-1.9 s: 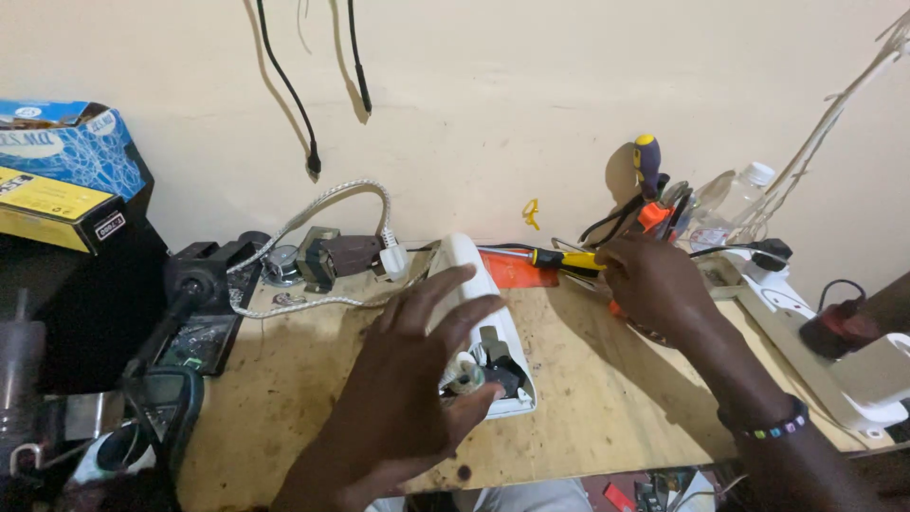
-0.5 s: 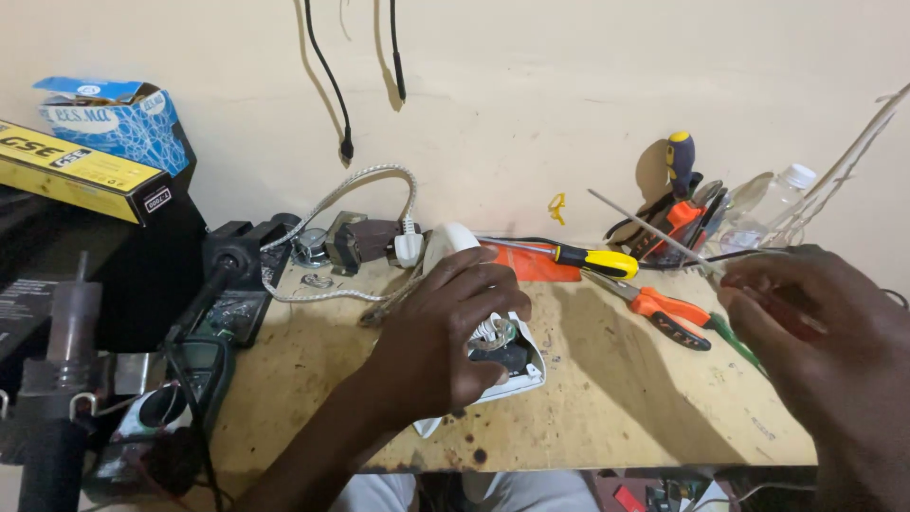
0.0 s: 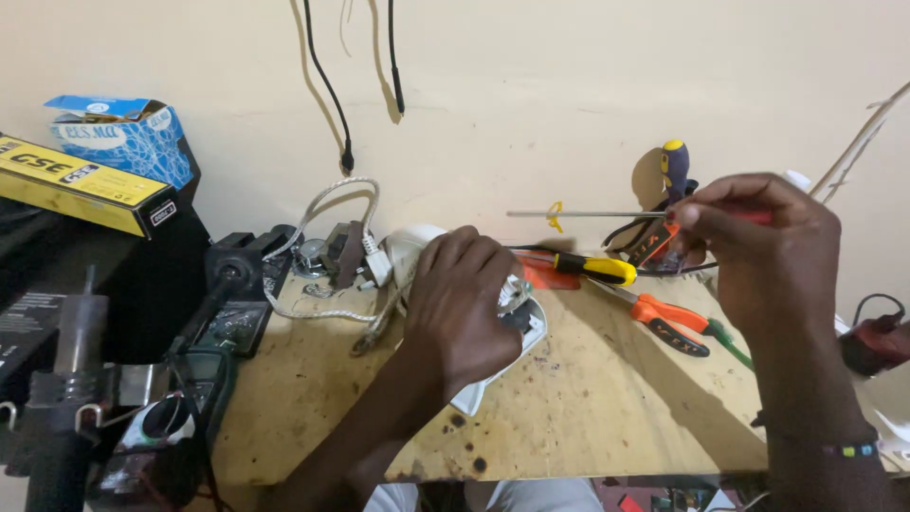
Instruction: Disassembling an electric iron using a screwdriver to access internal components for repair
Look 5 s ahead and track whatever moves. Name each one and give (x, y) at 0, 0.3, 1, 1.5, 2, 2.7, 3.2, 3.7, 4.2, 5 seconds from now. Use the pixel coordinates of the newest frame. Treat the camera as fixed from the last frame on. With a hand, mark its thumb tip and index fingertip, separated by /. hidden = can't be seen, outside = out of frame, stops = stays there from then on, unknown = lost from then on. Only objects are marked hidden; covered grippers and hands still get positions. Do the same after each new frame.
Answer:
white electric iron: (458, 310) (467, 273) (478, 266) stops
red-handled long screwdriver: (647, 215) (678, 253) (661, 263) (661, 264) (662, 264) (660, 270) (656, 271) (651, 269) (649, 271) (640, 287)
left hand: (500, 320)/(514, 280) (523, 277)/(534, 238) (532, 270)/(537, 234) stops
right hand: (679, 212)/(699, 205) (723, 242)/(747, 250) (692, 255)/(711, 258) (695, 261)/(714, 261) (695, 260)/(714, 262) (697, 276)/(720, 278) (694, 280)/(715, 282) (694, 257)/(698, 260) (685, 287)/(687, 244) (673, 300)/(657, 274)

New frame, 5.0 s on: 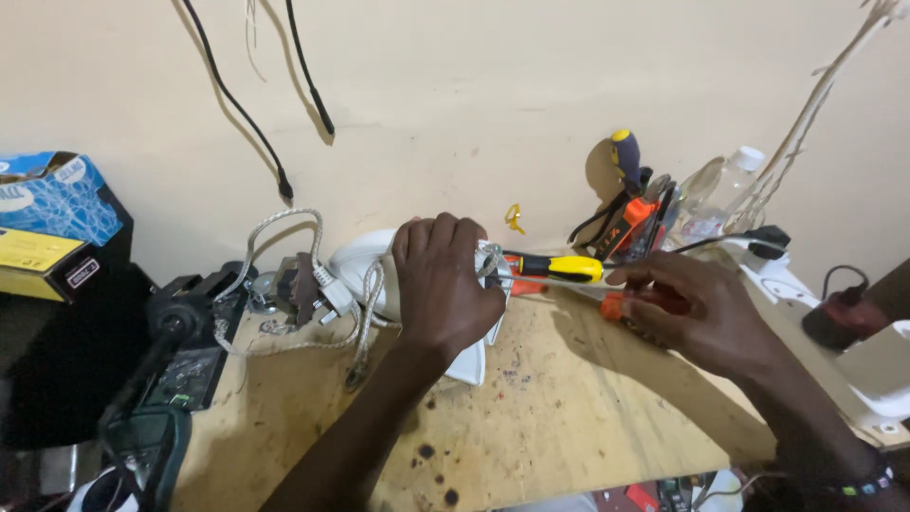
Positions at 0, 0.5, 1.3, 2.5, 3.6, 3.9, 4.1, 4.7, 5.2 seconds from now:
right hand: (631, 299)/(613, 273) (643, 274)/(606, 254) (629, 295)/(611, 291) (635, 324)/(613, 323) (628, 326)/(606, 319) (630, 296)/(606, 270) (640, 318)/(606, 295) (627, 325)/(605, 327) (636, 294)/(608, 277)

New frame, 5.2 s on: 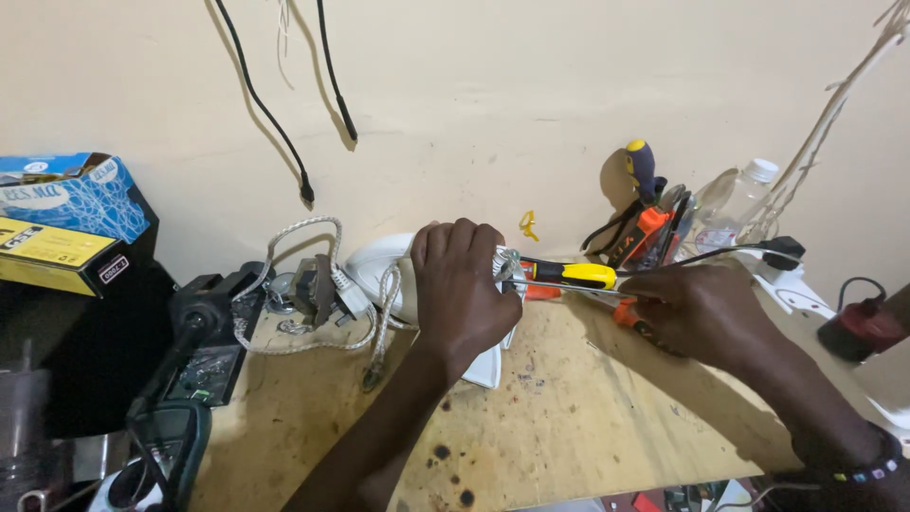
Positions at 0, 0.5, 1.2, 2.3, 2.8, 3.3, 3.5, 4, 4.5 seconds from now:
white electric iron: (437, 292) (437, 293) (435, 293) (435, 294) (434, 294) (435, 300) (444, 322) (426, 349) (411, 353)
red-handled long screwdriver: (609, 292) (609, 295) (611, 284) (618, 279) (615, 273) (637, 275) (606, 299) (583, 362) (583, 362)
left hand: (493, 286)/(497, 253) (495, 291)/(496, 253) (494, 289)/(495, 254) (493, 291)/(495, 254) (490, 292)/(495, 253) (498, 289)/(497, 260) (492, 331)/(496, 285) (484, 367)/(481, 317) (473, 366)/(478, 315)
right hand: (649, 300)/(621, 283) (634, 313)/(615, 278) (655, 267)/(632, 270) (694, 254)/(681, 250) (668, 288)/(681, 253) (680, 284)/(681, 267) (624, 313)/(631, 307) (498, 357)/(495, 346) (482, 346)/(483, 342)

